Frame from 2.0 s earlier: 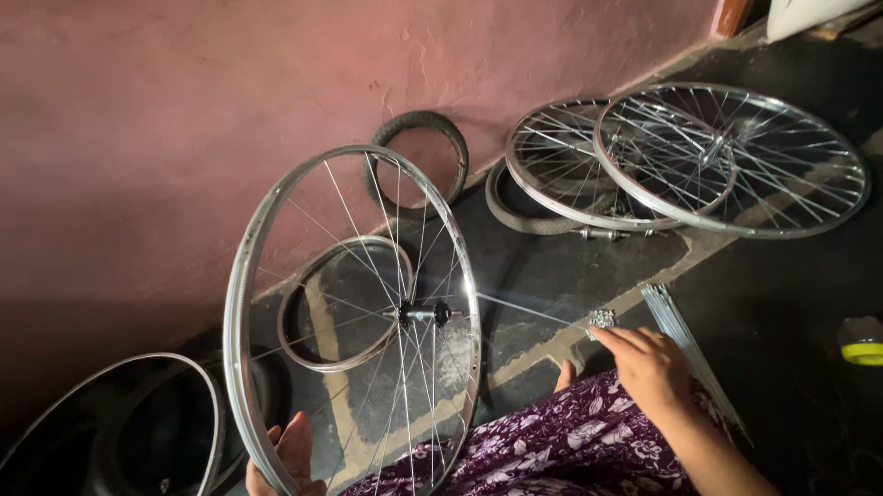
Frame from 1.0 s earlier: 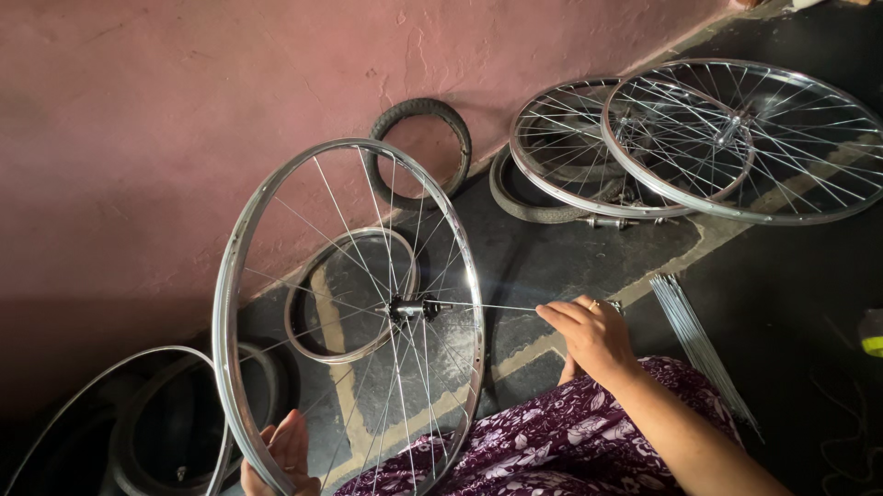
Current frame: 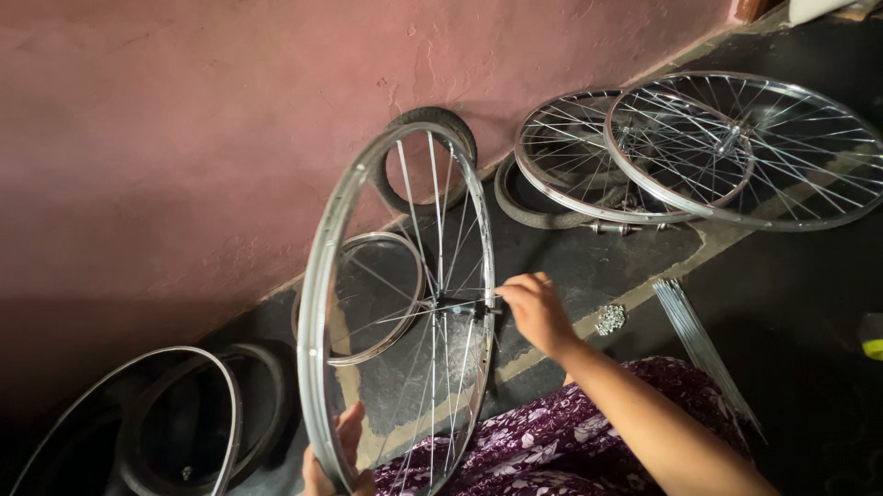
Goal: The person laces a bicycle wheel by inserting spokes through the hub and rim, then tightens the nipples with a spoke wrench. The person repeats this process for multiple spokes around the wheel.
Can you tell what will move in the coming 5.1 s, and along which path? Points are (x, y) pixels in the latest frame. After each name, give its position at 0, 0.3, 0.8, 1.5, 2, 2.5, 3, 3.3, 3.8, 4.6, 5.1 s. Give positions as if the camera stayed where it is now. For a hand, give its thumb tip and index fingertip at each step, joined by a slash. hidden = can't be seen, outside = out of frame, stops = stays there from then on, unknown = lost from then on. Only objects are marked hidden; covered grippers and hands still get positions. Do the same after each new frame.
partly laced bicycle wheel with black hub: (400, 310) (424, 307) (432, 297) (421, 301) (420, 301) (413, 303) (417, 304) (413, 303) (413, 302) (409, 303) (417, 304)
thin steel spoke: (435, 309) (415, 313) (431, 299) (441, 304) (437, 305) (386, 310) stops
left hand: (365, 474)/(339, 423) (405, 470)/(362, 415) (413, 299)/(414, 292) (436, 299)/(442, 294) (431, 291)/(439, 293) (318, 299)/(331, 294) (329, 299)/(343, 288) (379, 284)/(377, 281) (329, 298)/(325, 285) (328, 296)/(333, 289) (329, 297)/(339, 292)
right hand: (504, 296)/(495, 291) (473, 313)/(474, 295) (474, 306)/(475, 292) (455, 298)/(467, 302) (456, 310)/(455, 290) (460, 311)/(456, 298) (461, 309)/(461, 297) (460, 304)/(460, 302) (459, 308)/(461, 303) (461, 316)/(456, 295) (485, 288)/(475, 277)

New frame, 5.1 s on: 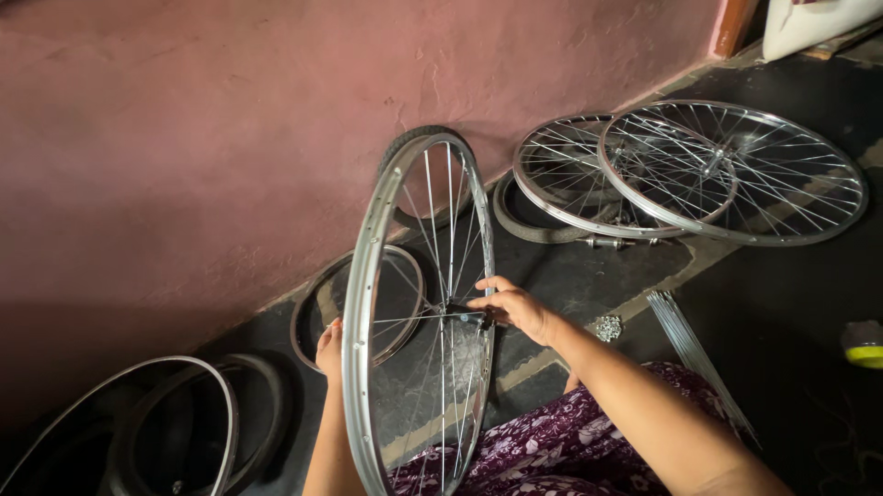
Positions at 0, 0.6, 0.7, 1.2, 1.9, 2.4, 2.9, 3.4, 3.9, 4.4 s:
partly laced bicycle wheel with black hub: (418, 314) (413, 313) (413, 311) (411, 314) (402, 317) (393, 324) (396, 316) (394, 316) (410, 309) (453, 304)
thin steel spoke: (393, 320) (387, 317) (387, 312) (386, 291) (383, 314) hidden hidden hidden hidden hidden
left hand: (332, 306)/(341, 302) (323, 309)/(335, 304) (320, 300)/(331, 300) (383, 267)/(335, 268) (338, 339)/(346, 324) (349, 415)/(350, 385) (356, 454)/(357, 416) (342, 475)/(358, 454) (400, 427)/(401, 400) (492, 341)/(481, 323)
right hand: (485, 299)/(474, 289) (489, 313)/(472, 296) (479, 323)/(464, 297) (464, 328)/(453, 301) (461, 325)/(447, 305) (495, 307)/(487, 284) (609, 324)/(608, 321) (611, 332)/(609, 332) (569, 319)/(574, 316) (567, 403)/(564, 396)

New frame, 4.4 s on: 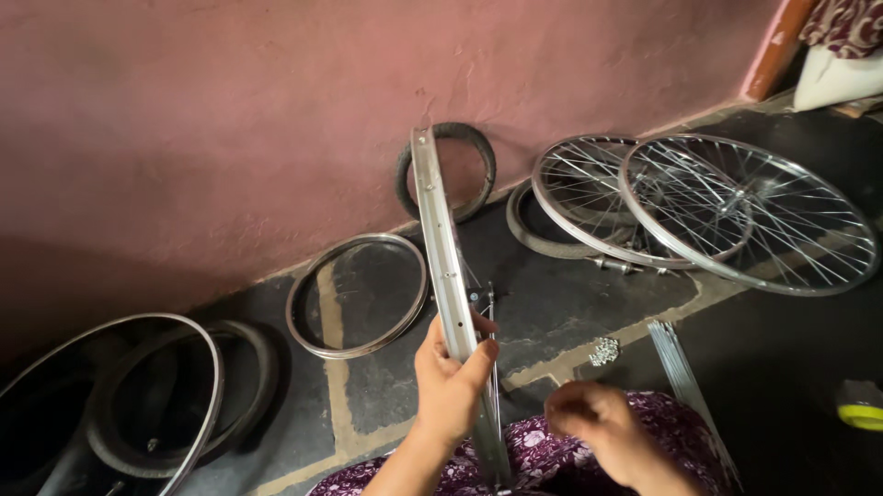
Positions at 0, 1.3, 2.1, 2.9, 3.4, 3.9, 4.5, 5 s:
partly laced bicycle wheel with black hub: (459, 303) (483, 295) (477, 306) stops
left hand: (493, 346)/(484, 326) (520, 359)/(528, 357) (520, 363)/(528, 356) (519, 360)/(526, 361) (516, 362)/(522, 363) (525, 363)/(534, 363) stops
right hand: (554, 418)/(552, 411) (534, 462)/(529, 454) (524, 379)/(521, 359) (521, 385)/(524, 363) (516, 392)/(518, 369) (540, 405)/(531, 380) (539, 466)/(568, 430) (531, 458)/(562, 427)

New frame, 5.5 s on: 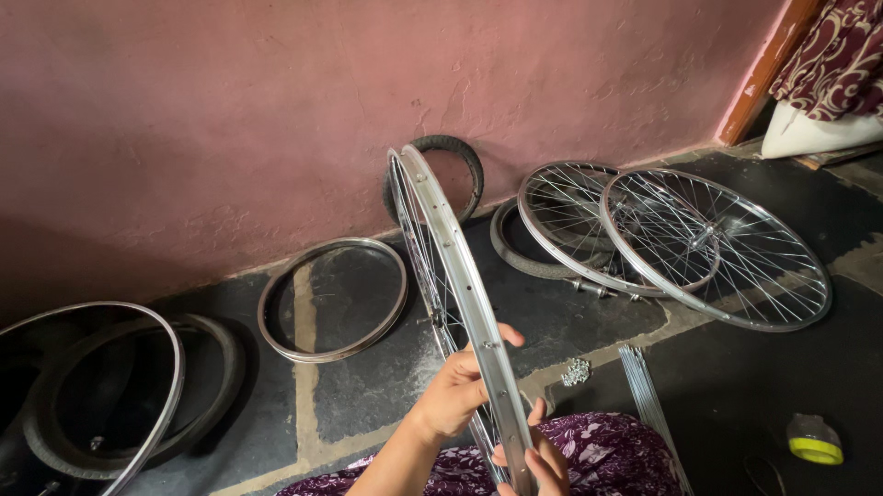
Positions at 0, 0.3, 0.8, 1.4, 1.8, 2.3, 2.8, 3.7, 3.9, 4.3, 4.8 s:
partly laced bicycle wheel with black hub: (455, 317) (455, 318) (457, 317) (426, 306) (401, 313) (369, 320) (377, 322) (365, 313) (352, 312) stops
thin steel spoke: hidden hidden hidden hidden hidden hidden hidden (658, 350) (544, 356) (503, 343) (502, 340)
left hand: (502, 386)/(511, 386) (495, 382)/(517, 384) (518, 393)/(491, 336) (415, 335)/(421, 297) (345, 421)/(337, 364) (307, 457)/(298, 409) (342, 485)/(334, 455) (274, 432)/(254, 370) (257, 425)/(230, 365) (242, 428)/(218, 369) (248, 432)/(224, 372)
right hand: (499, 478)/(532, 447) (498, 475)/(532, 446) (496, 472)/(531, 436) (515, 433)/(508, 382) (655, 426)/(676, 426) (668, 428)/(676, 408) (667, 439)/(677, 427) (712, 403)/(708, 401) (631, 389)/(622, 381) (576, 372)/(570, 367) (577, 368)/(569, 365)

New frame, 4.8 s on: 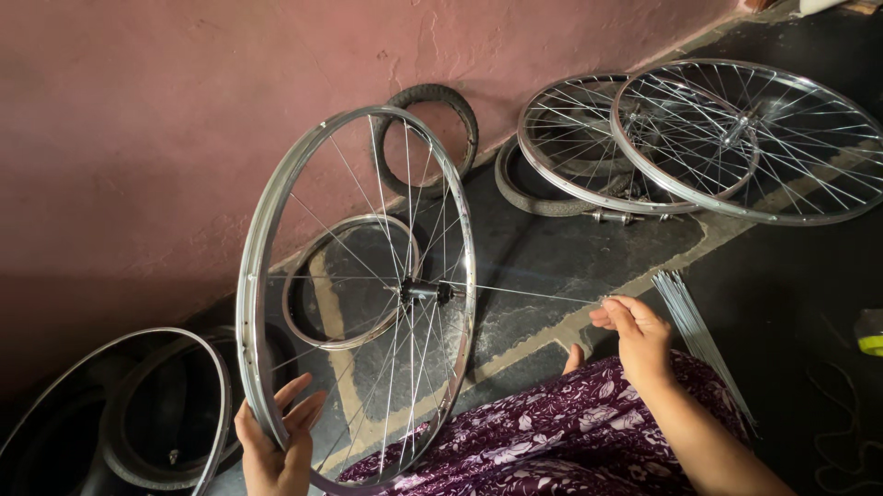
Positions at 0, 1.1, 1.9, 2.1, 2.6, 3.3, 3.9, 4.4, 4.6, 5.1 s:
partly laced bicycle wheel with black hub: (360, 296) (368, 297) (403, 295) (408, 290) (402, 293) (403, 288) (401, 290) stops
thin steel spoke: (524, 293) (479, 281) (374, 288) (375, 287) (363, 290) (381, 256) (391, 265) (370, 263) (369, 263) (385, 258)
left hand: (295, 431)/(257, 381) (306, 435)/(270, 385) (335, 349)/(346, 327) (349, 297)/(358, 269) (329, 280)/(322, 277) (385, 221)/(369, 223) (359, 227)/(376, 224) (334, 250)/(327, 236) (355, 247)/(326, 238) (369, 225)/(372, 217)
right hand: (611, 303)/(602, 301) (549, 271)/(543, 274) (450, 282)/(465, 247) (455, 282)/(470, 248) (449, 284)/(473, 244) (445, 285)/(450, 270) (445, 290)/(448, 275) (451, 291)/(453, 279) stops

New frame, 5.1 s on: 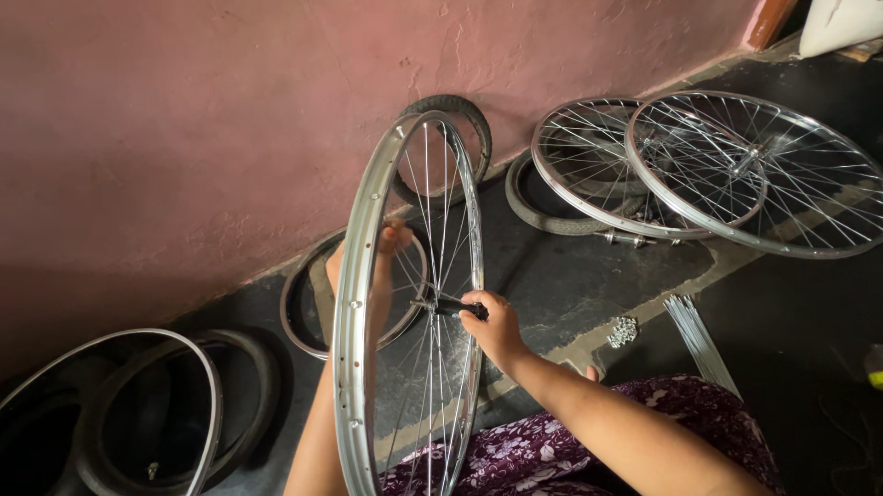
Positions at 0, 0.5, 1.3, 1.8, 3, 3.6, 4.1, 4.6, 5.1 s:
partly laced bicycle wheel with black hub: (410, 307) (408, 305) (399, 308) (389, 307) (475, 286) (471, 306) (465, 313) (476, 316) (466, 313)
thin steel spoke: (403, 269) (379, 308) hidden hidden hidden hidden hidden hidden hidden
small metal spoke nipple: hidden hidden hidden hidden hidden hidden hidden (565, 386) (541, 370)
left hand: (389, 233)/(391, 225) (352, 318)/(360, 296) (364, 432)/(363, 393) (352, 464)/(345, 428) (498, 342)/(518, 323) (536, 366)/(539, 354) (523, 379)/(524, 371) (529, 367)/(529, 364) (534, 363)/(537, 358)
right hand: (461, 310)/(464, 297) (456, 303)/(458, 290) (621, 324)/(615, 321) (599, 336)/(599, 338) (532, 461)/(531, 460) (564, 484)/(563, 488) (578, 462)/(572, 471) (577, 398)/(578, 380) (551, 393)/(553, 372)

